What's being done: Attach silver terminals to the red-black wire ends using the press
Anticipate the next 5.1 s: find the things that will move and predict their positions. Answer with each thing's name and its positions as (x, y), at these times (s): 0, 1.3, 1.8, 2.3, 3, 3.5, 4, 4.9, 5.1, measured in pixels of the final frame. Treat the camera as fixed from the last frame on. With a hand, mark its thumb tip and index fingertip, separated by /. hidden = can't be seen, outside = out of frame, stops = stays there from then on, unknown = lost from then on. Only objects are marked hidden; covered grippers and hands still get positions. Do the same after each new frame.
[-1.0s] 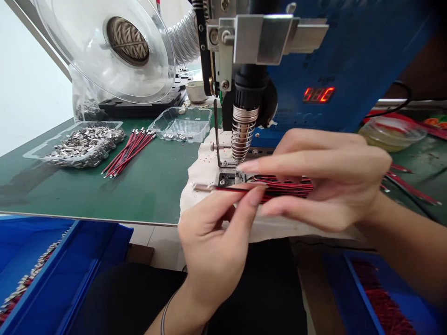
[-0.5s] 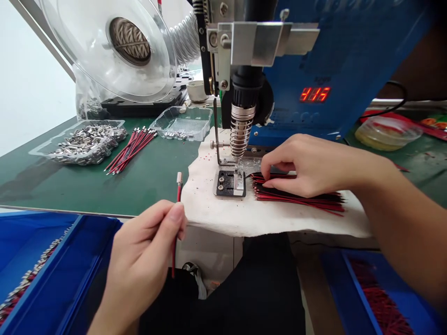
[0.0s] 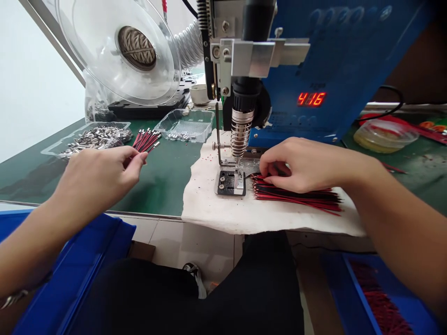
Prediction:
red-black wire: hidden hidden hidden (272, 170) (270, 164) (268, 164) (266, 165) stops
small silver terminal: hidden hidden hidden hidden (202, 168) (208, 186) (218, 182) (225, 169) (227, 169)
left hand: (141, 158)/(133, 173) (135, 128)/(117, 138) (116, 144)/(99, 142) (107, 131)/(99, 128) (198, 171)/(193, 179) (197, 182)/(193, 193) (209, 192)/(209, 198) (234, 178)/(203, 181) (228, 177)/(205, 182)
right hand: (269, 180)/(271, 183) (261, 178)/(262, 182) (264, 176)/(261, 182) (261, 172)/(261, 178) (245, 170)/(249, 174) (247, 169)/(249, 177) (246, 171)/(248, 178) (243, 169)/(245, 180) (242, 170)/(245, 181)

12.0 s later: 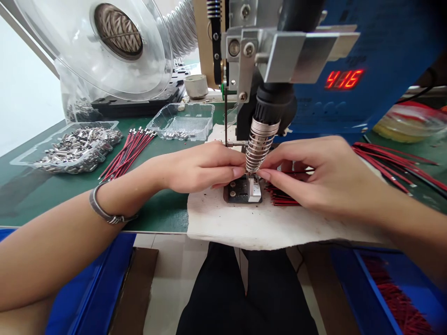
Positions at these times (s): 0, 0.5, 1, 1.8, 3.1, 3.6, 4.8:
left hand: (244, 182)/(225, 185) (243, 181)/(227, 186) (244, 184)/(220, 182) (249, 184)/(218, 184) (249, 161)/(204, 153) (248, 165)/(209, 157) (243, 167)/(211, 158)

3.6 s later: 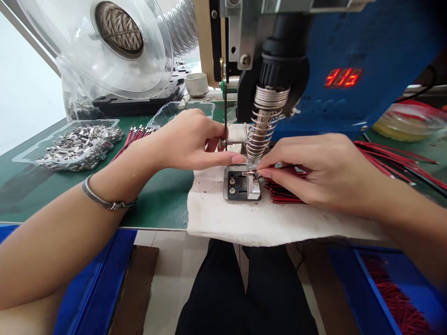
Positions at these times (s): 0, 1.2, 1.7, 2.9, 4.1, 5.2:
red-black wire: (284, 167) (285, 168) (285, 167) (285, 167) (322, 170) (134, 172)
small silver terminal: (247, 173) (247, 173) (247, 172) (247, 172) (272, 164) (144, 125)
left hand: (248, 162)/(209, 154) (242, 164)/(211, 155) (238, 160)/(208, 153) (236, 157)/(206, 153) (217, 110)/(200, 139) (140, 166)/(128, 192)
right hand: (263, 167)/(259, 177) (265, 167)/(258, 178) (264, 168)/(258, 178) (264, 169)/(257, 179) (285, 169)/(286, 177) (283, 175)/(278, 176)

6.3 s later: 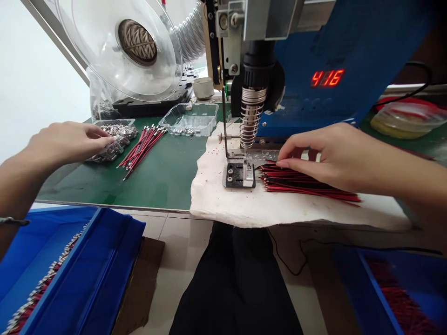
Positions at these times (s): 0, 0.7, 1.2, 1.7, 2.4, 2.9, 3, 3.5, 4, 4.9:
small silver terminal: hidden (156, 138) (219, 191) (215, 157) (240, 159) stops
left hand: (115, 138)/(104, 141) (155, 131)/(141, 136) (233, 175)/(228, 172) (209, 161)/(217, 170) (231, 165)/(231, 171) (233, 170)/(230, 171) (233, 170)/(231, 171) (236, 168)/(229, 171) (235, 167)/(227, 173) (227, 169)/(229, 171)
right hand: (274, 164)/(278, 169) (251, 160)/(260, 168) (251, 160)/(260, 168) (257, 157)/(266, 167) (258, 159)/(262, 167) (255, 159)/(255, 169) (255, 158)/(255, 169) (256, 160)/(257, 171) (253, 159)/(256, 168) (250, 160)/(254, 171)

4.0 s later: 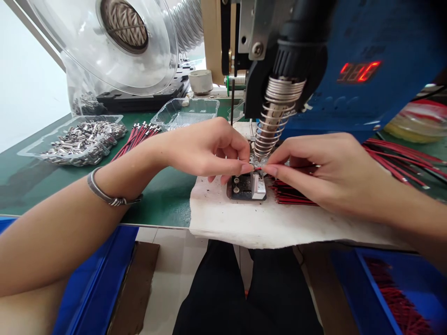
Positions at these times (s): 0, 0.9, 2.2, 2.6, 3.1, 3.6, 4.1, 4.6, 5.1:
left hand: (244, 176)/(234, 183) (234, 178)/(237, 182) (238, 175)/(237, 183) (237, 175)/(237, 182) (237, 179)/(237, 181) (243, 180)/(238, 182) (244, 184)/(237, 184) (244, 178)/(239, 186) (247, 153)/(198, 156)

